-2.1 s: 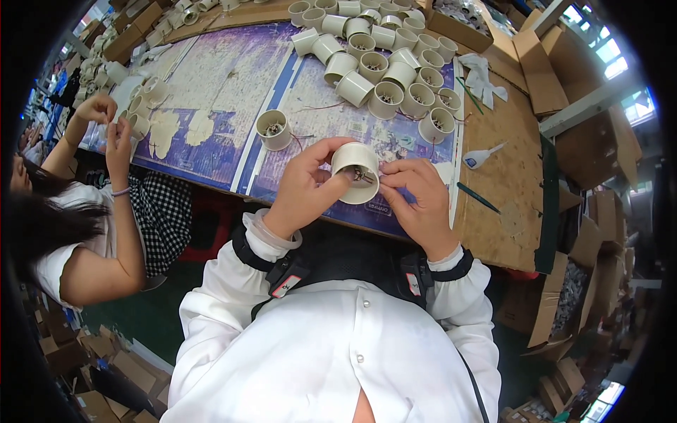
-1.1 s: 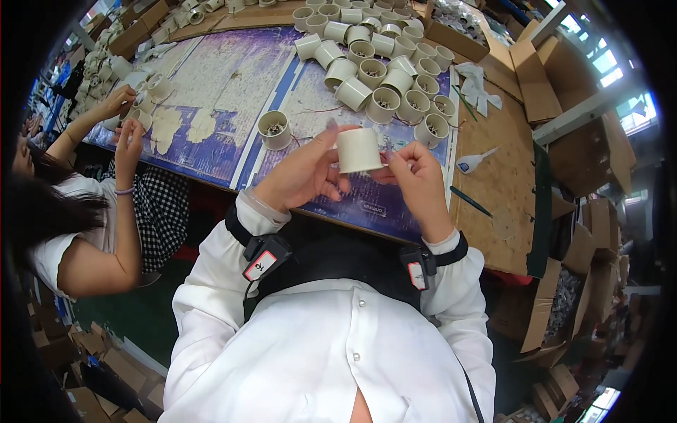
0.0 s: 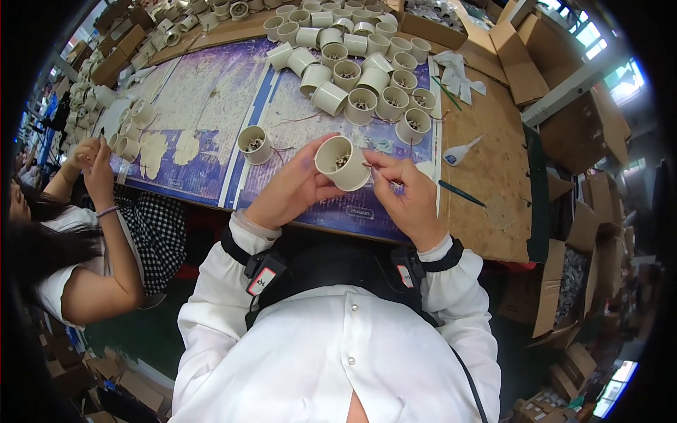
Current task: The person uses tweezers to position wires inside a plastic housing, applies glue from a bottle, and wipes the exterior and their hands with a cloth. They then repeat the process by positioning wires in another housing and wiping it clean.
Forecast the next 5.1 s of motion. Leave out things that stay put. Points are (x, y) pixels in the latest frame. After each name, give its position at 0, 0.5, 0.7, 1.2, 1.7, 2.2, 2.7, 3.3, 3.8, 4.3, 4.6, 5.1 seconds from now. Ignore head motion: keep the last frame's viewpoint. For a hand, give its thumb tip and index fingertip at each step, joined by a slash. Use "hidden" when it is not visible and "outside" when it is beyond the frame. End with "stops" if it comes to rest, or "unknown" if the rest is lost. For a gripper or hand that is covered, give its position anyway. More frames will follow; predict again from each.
white plastic housing with wires: (342, 163) (334, 176) (338, 177) (340, 179) (336, 177) (336, 175) (337, 180) (343, 187) (340, 186) (323, 171) (322, 169) (328, 169)
left hand: (324, 170)/(339, 140) (328, 171)/(330, 152) (336, 174)/(332, 153) (338, 177)/(332, 156) (328, 167)/(338, 164) (324, 163)/(340, 158) (330, 169)/(337, 162) (343, 183)/(339, 163) (336, 180)/(336, 164) (306, 148)/(328, 155) (305, 146)/(327, 153) (311, 147)/(332, 153)
right hand: (377, 175)/(384, 175) (375, 182)/(375, 173) (372, 183)/(373, 173) (370, 182)/(366, 174) (366, 187)/(365, 176) (364, 186)/(366, 176) (367, 189)/(367, 183) (361, 196)/(365, 193) (356, 195)/(359, 194) (357, 188)/(357, 177) (360, 185)/(355, 176) (358, 182)/(359, 177)

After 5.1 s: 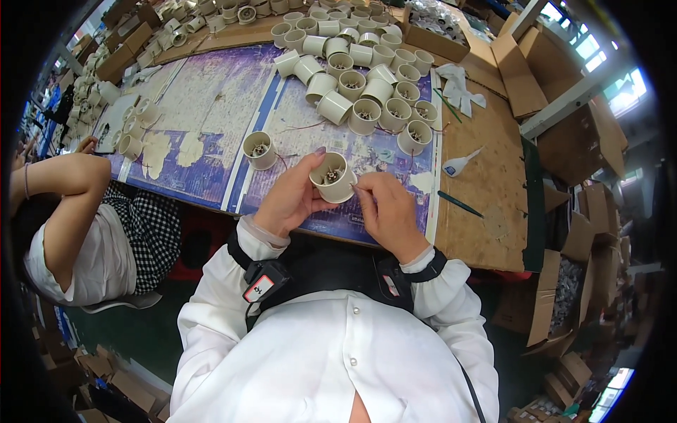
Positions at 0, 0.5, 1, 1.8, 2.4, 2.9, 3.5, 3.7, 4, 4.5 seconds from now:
white plastic housing with wires: (332, 177) (336, 165) (328, 167) (333, 184) (338, 193) stops
dark green tweezers: (460, 204) (460, 204) (460, 204) (449, 207) (380, 190) (373, 190) stops
left hand: (316, 154)/(336, 160) (349, 185)/(343, 157) (348, 186)/(336, 158) (349, 204)/(335, 166) (349, 211)/(335, 174) (347, 207)/(336, 172) stops
right hand: (361, 190)/(362, 185) (363, 189)/(366, 182) (365, 205)/(364, 196) (439, 209)/(438, 198) (364, 199)/(374, 181) stops

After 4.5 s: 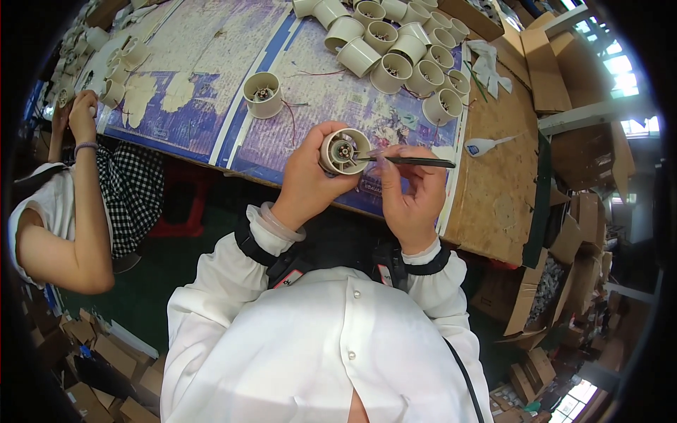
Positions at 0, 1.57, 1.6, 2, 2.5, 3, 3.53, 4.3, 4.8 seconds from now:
white plastic housing with wires: (345, 152) (342, 153) (342, 153) (339, 154) (331, 142) (318, 138) (315, 124) (313, 127) (333, 141)
dark green tweezers: (408, 161) (392, 166) (392, 166) (384, 167) (486, 188) (479, 189) stops
white glue bottle with nozzle: (480, 146) (480, 146) (480, 146) (480, 146) (480, 146) (474, 143) (428, 195) (406, 196) (418, 200)
left hand: (357, 172)/(345, 130) (357, 174)/(343, 132) (356, 174)/(343, 133) (357, 175)/(344, 133) (346, 162)/(333, 125) (341, 158)/(325, 123) (340, 146)/(318, 115) (339, 148)/(318, 116) (348, 156)/(329, 118)
right hand: (381, 165)/(398, 151) (370, 166)/(380, 154) (369, 166)/(380, 154) (366, 165)/(374, 157) (491, 198)/(494, 185) (472, 154)/(485, 145) (420, 204)/(425, 184) (402, 207)/(408, 191) (418, 208)/(423, 192)

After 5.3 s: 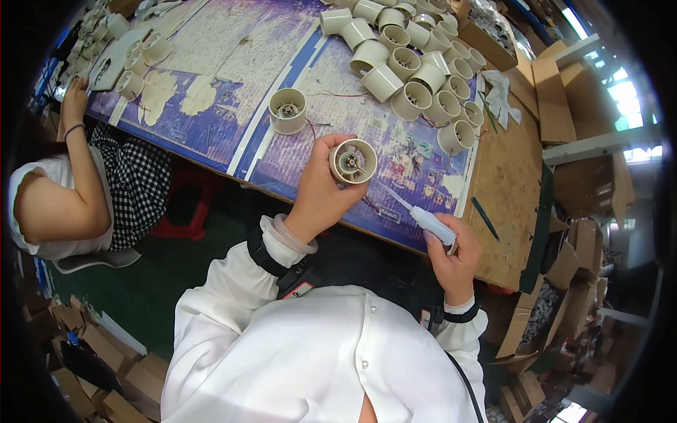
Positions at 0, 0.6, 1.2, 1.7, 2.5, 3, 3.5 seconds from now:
white glue bottle with nozzle: (432, 224) (433, 225) (438, 227) (444, 218) (437, 213) (438, 225) (436, 230)
right hand: (431, 232)/(439, 218) (430, 230)/(445, 220) (438, 231)/(449, 222) (449, 223)/(452, 213) (445, 219)/(439, 213) (442, 230)/(449, 219) (436, 236)/(447, 227)

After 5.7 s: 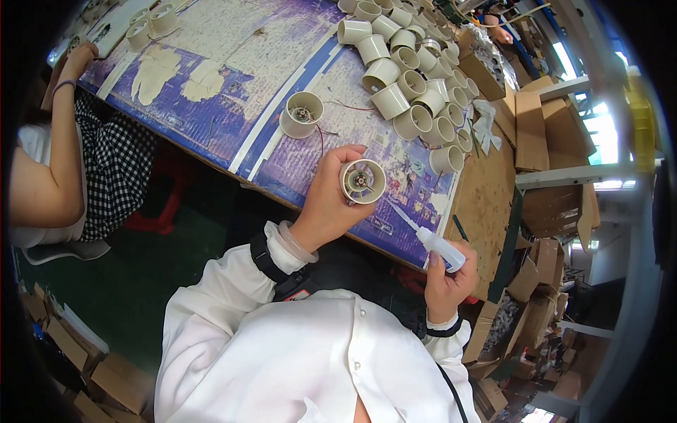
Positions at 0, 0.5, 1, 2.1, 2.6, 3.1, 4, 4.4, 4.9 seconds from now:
white plastic housing with wires: (362, 182) hidden hidden (376, 183) (304, 134) (330, 132) stops
white glue bottle with nozzle: hidden (439, 249) (440, 249) (451, 228) (488, 230) (486, 217) (455, 213) (450, 209) (464, 200)

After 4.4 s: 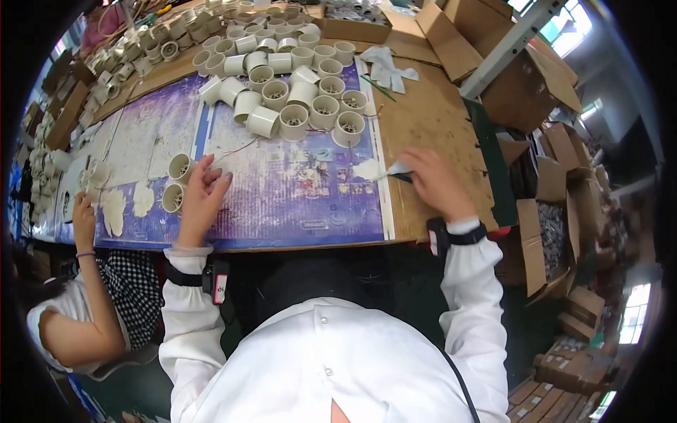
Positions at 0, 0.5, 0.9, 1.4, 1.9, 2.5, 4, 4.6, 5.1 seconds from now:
white glue bottle with nozzle: (399, 167) (413, 150) stops
white plastic housing with wires: (348, 129) (348, 129) (348, 129) (297, 176) (282, 197) (273, 183) (279, 210) (284, 205) (284, 209)
left hand: (229, 182)/(214, 160) (253, 204)/(243, 176) (266, 205)/(257, 179) (292, 209)/(276, 166) (297, 217)/(283, 173) (260, 171)/(285, 174) (299, 226)/(283, 180) (299, 224)/(281, 179) (302, 228)/(281, 183)
right hand: (421, 175)/(408, 153) (409, 163)/(407, 150) (381, 169)/(380, 148) (330, 182)/(320, 174) (318, 208)/(314, 199) (304, 183)/(306, 183) (311, 219)/(308, 208) (315, 212)/(312, 201) (309, 215)/(309, 207)

